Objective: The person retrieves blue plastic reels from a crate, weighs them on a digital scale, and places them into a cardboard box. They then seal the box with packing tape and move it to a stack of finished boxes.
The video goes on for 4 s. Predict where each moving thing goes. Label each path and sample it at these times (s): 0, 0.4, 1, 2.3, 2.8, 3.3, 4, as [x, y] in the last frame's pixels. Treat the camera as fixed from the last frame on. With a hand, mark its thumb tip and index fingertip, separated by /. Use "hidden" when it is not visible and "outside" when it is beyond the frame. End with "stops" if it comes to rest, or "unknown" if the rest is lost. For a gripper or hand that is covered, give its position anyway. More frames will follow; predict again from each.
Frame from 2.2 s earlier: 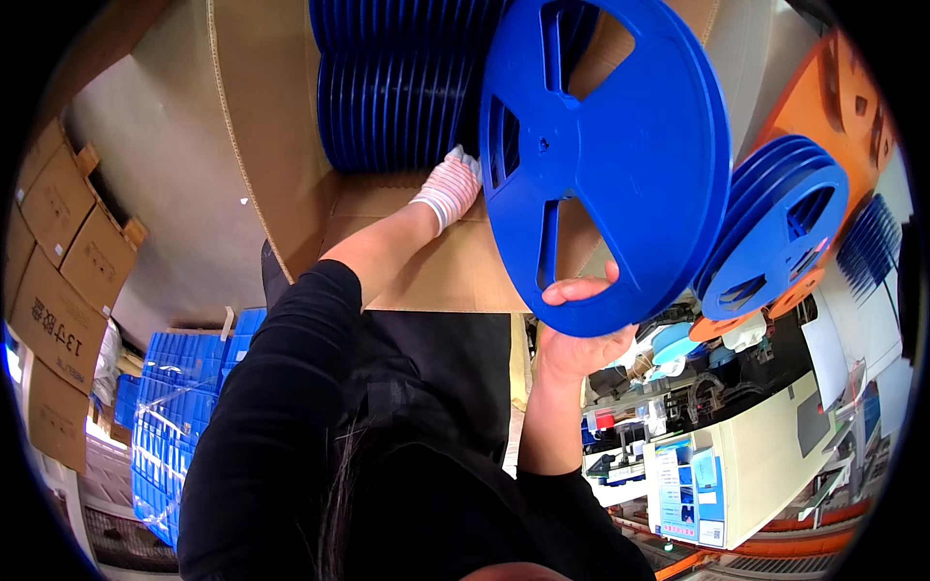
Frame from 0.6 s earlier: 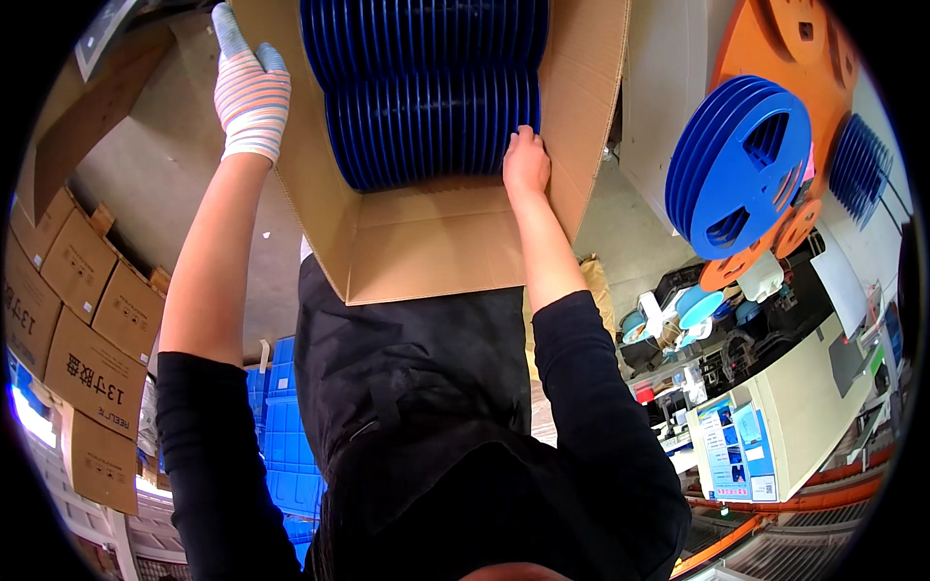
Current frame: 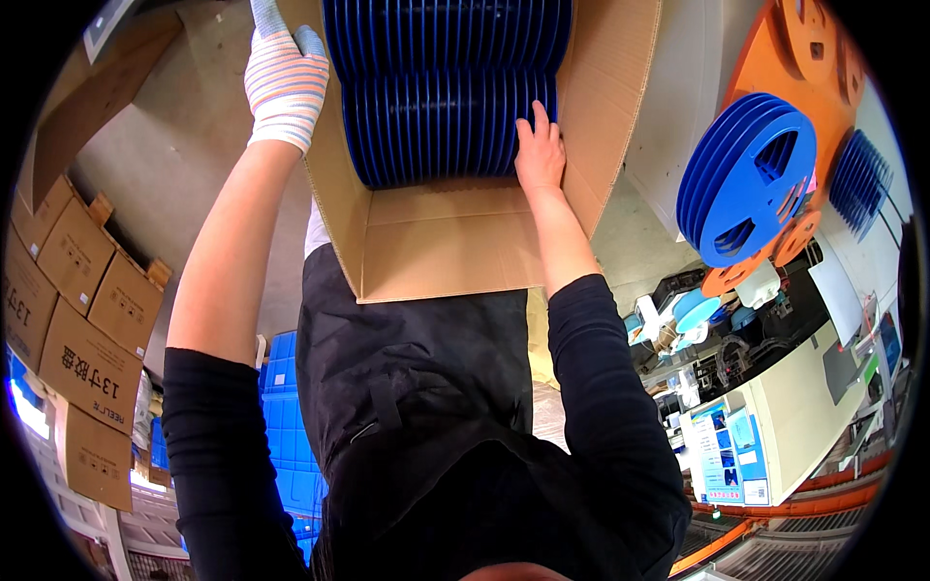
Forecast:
cardboard box: [453, 128] [451, 126] [449, 125] [446, 117] [442, 116] [430, 113] [419, 111]
right hand: [527, 139]/[522, 122] [512, 126]/[509, 117] [495, 125]/[487, 119] [446, 125]/[441, 116] [429, 125]/[421, 116] [415, 124]/[407, 116] [396, 128]/[386, 119]

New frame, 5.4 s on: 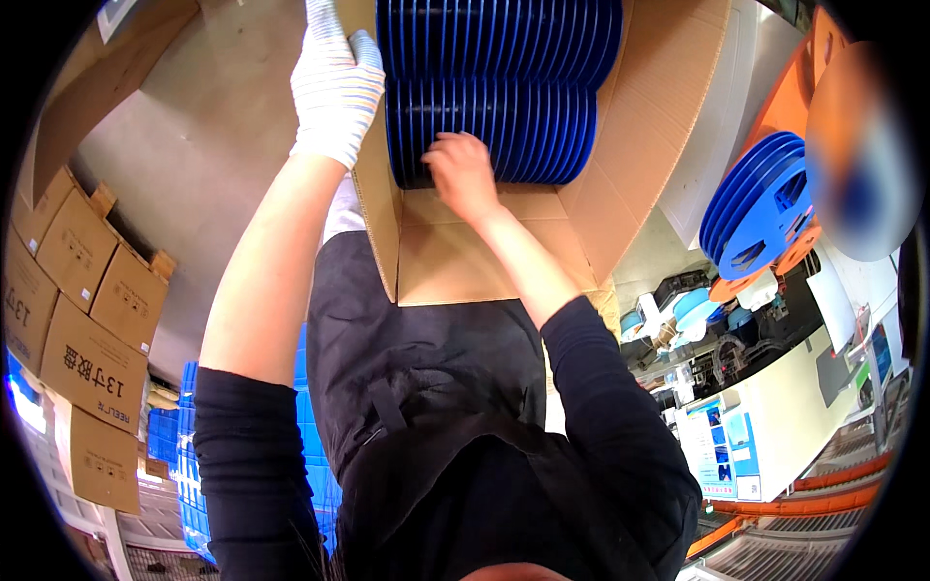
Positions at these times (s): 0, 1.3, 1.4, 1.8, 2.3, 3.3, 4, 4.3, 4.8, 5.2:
blue plastic reel: [583, 135] [582, 138] [612, 142] [558, 212] [630, 220] [656, 211] [660, 193] [658, 190] [658, 179] [645, 124]
blue plastic reel: hidden hidden hidden hidden hidden hidden hidden [409, 31] [405, 23] [428, 64]
cardboard box: [497, 128] [512, 140] [512, 139] [520, 144] [527, 127] stops
left hand: [356, 32]/outside [343, 31]/outside [343, 28]/outside [366, 21]/outside [452, 204]/[460, 177] [441, 77]/[428, 57] [440, 71]/[443, 46] [451, 52]/[439, 37] [450, 43]/[436, 51] [438, 132]/[424, 147]
right hand: [439, 165]/[433, 156] [609, 223]/[617, 213] [648, 249]/[657, 239] [631, 279]/[634, 256] [670, 320]/[676, 299] [675, 325]/[683, 303] [679, 309]/[687, 286] [677, 307]/[688, 282] [676, 306]/[688, 280] [691, 257]/[701, 230]

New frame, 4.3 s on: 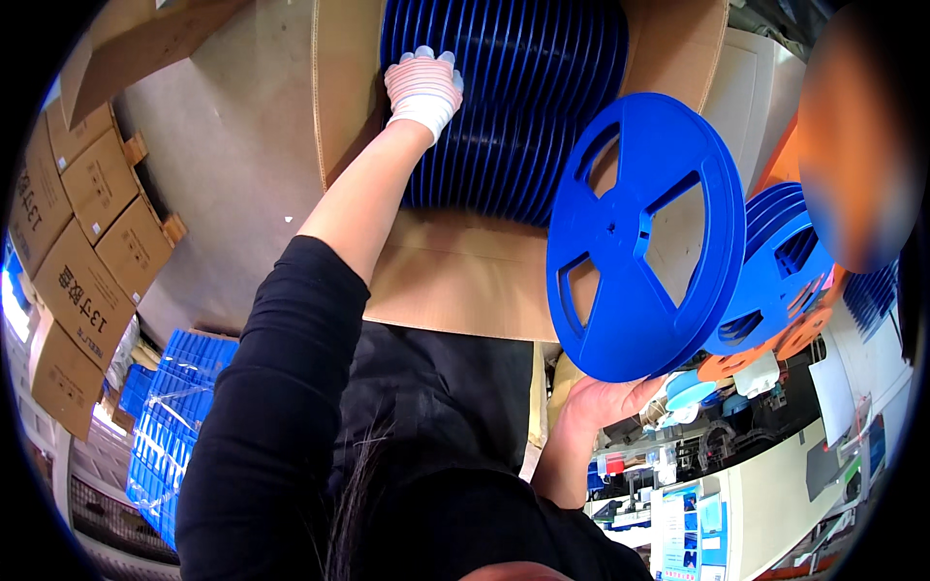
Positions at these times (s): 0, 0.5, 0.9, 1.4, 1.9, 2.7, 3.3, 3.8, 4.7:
blue plastic reel: [644, 237] [645, 224] [629, 157] [563, 70] [533, 71] [452, 30] hidden hidden hidden
blue plastic reel: [414, 51] [413, 43] [415, 81] [406, 129] [397, 132] [295, 266] [342, 268] [589, 271] [590, 212]
left hand: [450, 75]/[443, 61] [453, 67]/[440, 75] [415, 148]/[401, 161] [404, 216]/[391, 231] [396, 219]/[385, 234] [295, 383]/[283, 403] [324, 374]/[325, 387] [471, 172]/[487, 161] [493, 219]/[505, 205]
right hand: [645, 369]/[664, 343] [644, 367]/[664, 340] [664, 309]/[680, 279] [662, 158]/[661, 137] [618, 143]/[610, 120] [483, 54]/[488, 37] [357, 419]/[372, 327] [566, 375]/[560, 356] [576, 325]/[576, 295]

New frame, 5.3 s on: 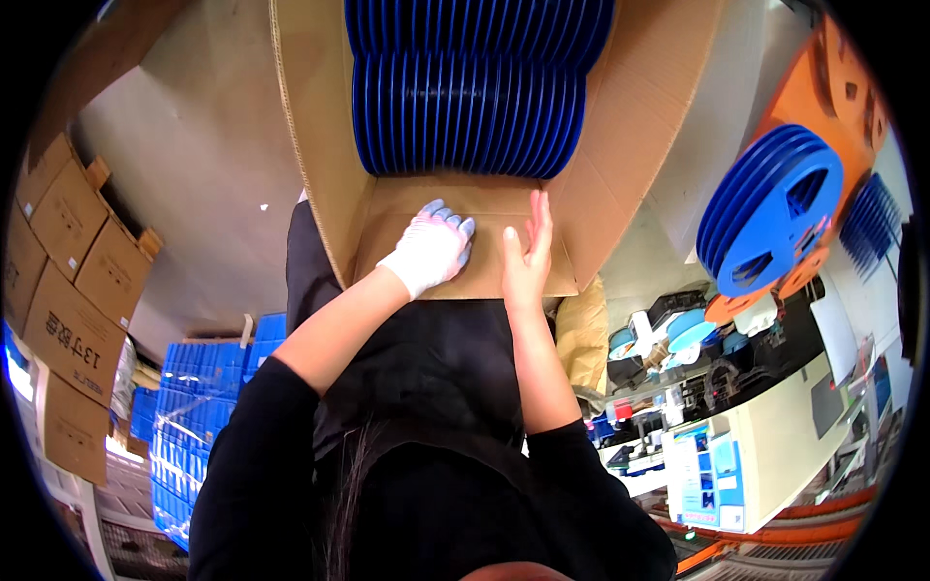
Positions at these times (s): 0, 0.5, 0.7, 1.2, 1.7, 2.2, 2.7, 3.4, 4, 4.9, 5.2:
cardboard box: [474, 116] [463, 106] [465, 82] [451, 76] [449, 81] [450, 72] [453, 74] [456, 66] [464, 65] stops
right hand: [504, 231]/[545, 193] [478, 242]/[524, 261] [470, 125]/[516, 150] [427, 134]/[494, 127] [555, 58]/[579, 51] [560, 54]/[572, 54] [555, 44]/[555, 32] [520, 35]/[509, 22] [495, 27]/[487, 17] [452, 27]/[452, 17] [440, 25]/[439, 17]

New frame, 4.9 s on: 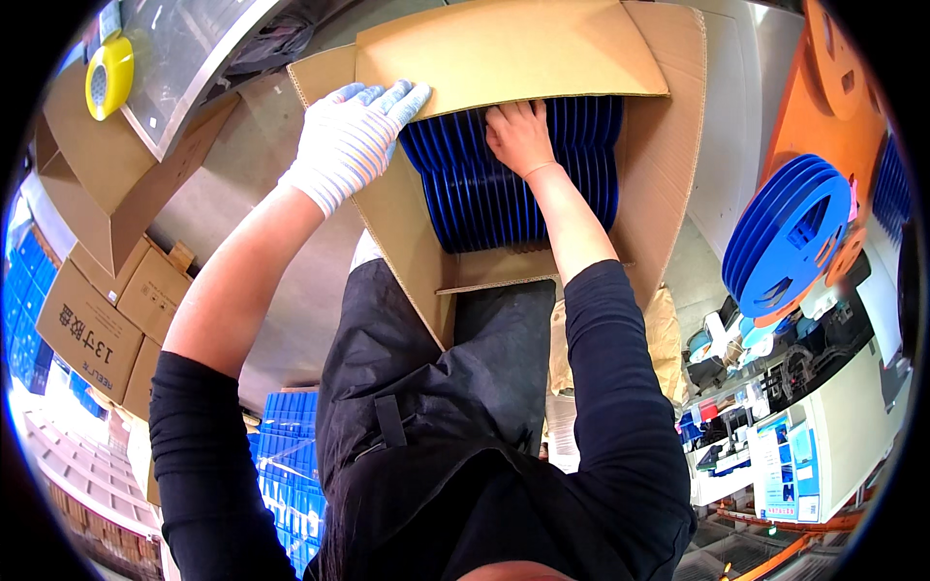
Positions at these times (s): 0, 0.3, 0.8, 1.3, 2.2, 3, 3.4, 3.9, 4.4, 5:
cardboard box: [511, 160] [513, 160] [515, 160] [516, 160] [512, 159] [530, 134] [502, 135] [519, 144] [531, 143] [495, 146]
blue and orange tape dispenser: hidden hidden hidden hidden hidden hidden hidden hidden outside [501, 136]
left hand: [384, 120]/[422, 84] [382, 122]/[420, 84] [383, 121]/[421, 85] [384, 121]/[422, 86] [380, 134]/[424, 99] [477, 31]/outside outside [505, 38]/[510, 24] [502, 28]/[494, 5] [474, 72]/[481, 79]
right hand: [492, 128]/[489, 120] [482, 130]/[479, 122] [464, 131]/[458, 123] [440, 137]/[428, 127] [508, 241]/[510, 216] [614, 233]/[634, 205] [520, 169]/[568, 144] [443, 22]/outside outside [498, 168]/[503, 138]

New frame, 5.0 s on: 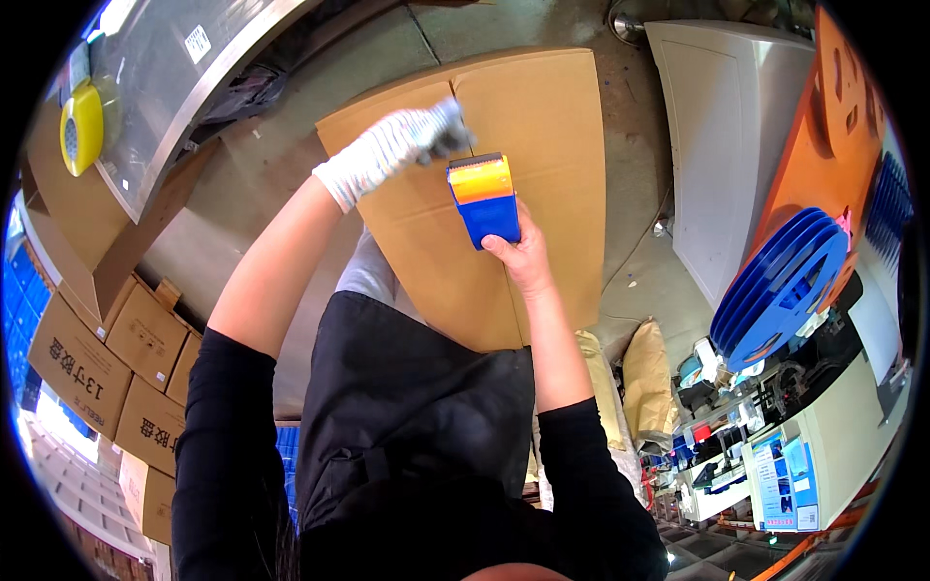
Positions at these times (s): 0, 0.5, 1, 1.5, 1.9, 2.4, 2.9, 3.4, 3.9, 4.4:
cardboard box: [482, 196] [482, 196] [482, 196] [482, 196] [482, 196] [482, 196] [482, 196] [482, 196] [482, 196] [464, 203]
blue and orange tape dispenser: [484, 200] [482, 210] [477, 219] [475, 193] [492, 224] [485, 206] [470, 189] [508, 327] [499, 314] [522, 381]
left hand: [454, 135]/[462, 140] [478, 157]/[480, 169] [475, 172]/[479, 181] [463, 129]/[459, 128] [422, 16]/[418, 13] [428, 59]/[422, 41] [482, 75]/[482, 39] [520, 286]/[549, 272] [500, 329]/[518, 326] [509, 319]/[530, 317]
right hand: [480, 239]/[485, 202] [477, 254]/[483, 214] [476, 261]/[479, 219] [471, 241]/[487, 209] [485, 253]/[501, 237] [477, 231]/[494, 223] [465, 216]/[479, 207] [507, 348]/[515, 334] [493, 327]/[500, 323] [519, 384]/[521, 377]

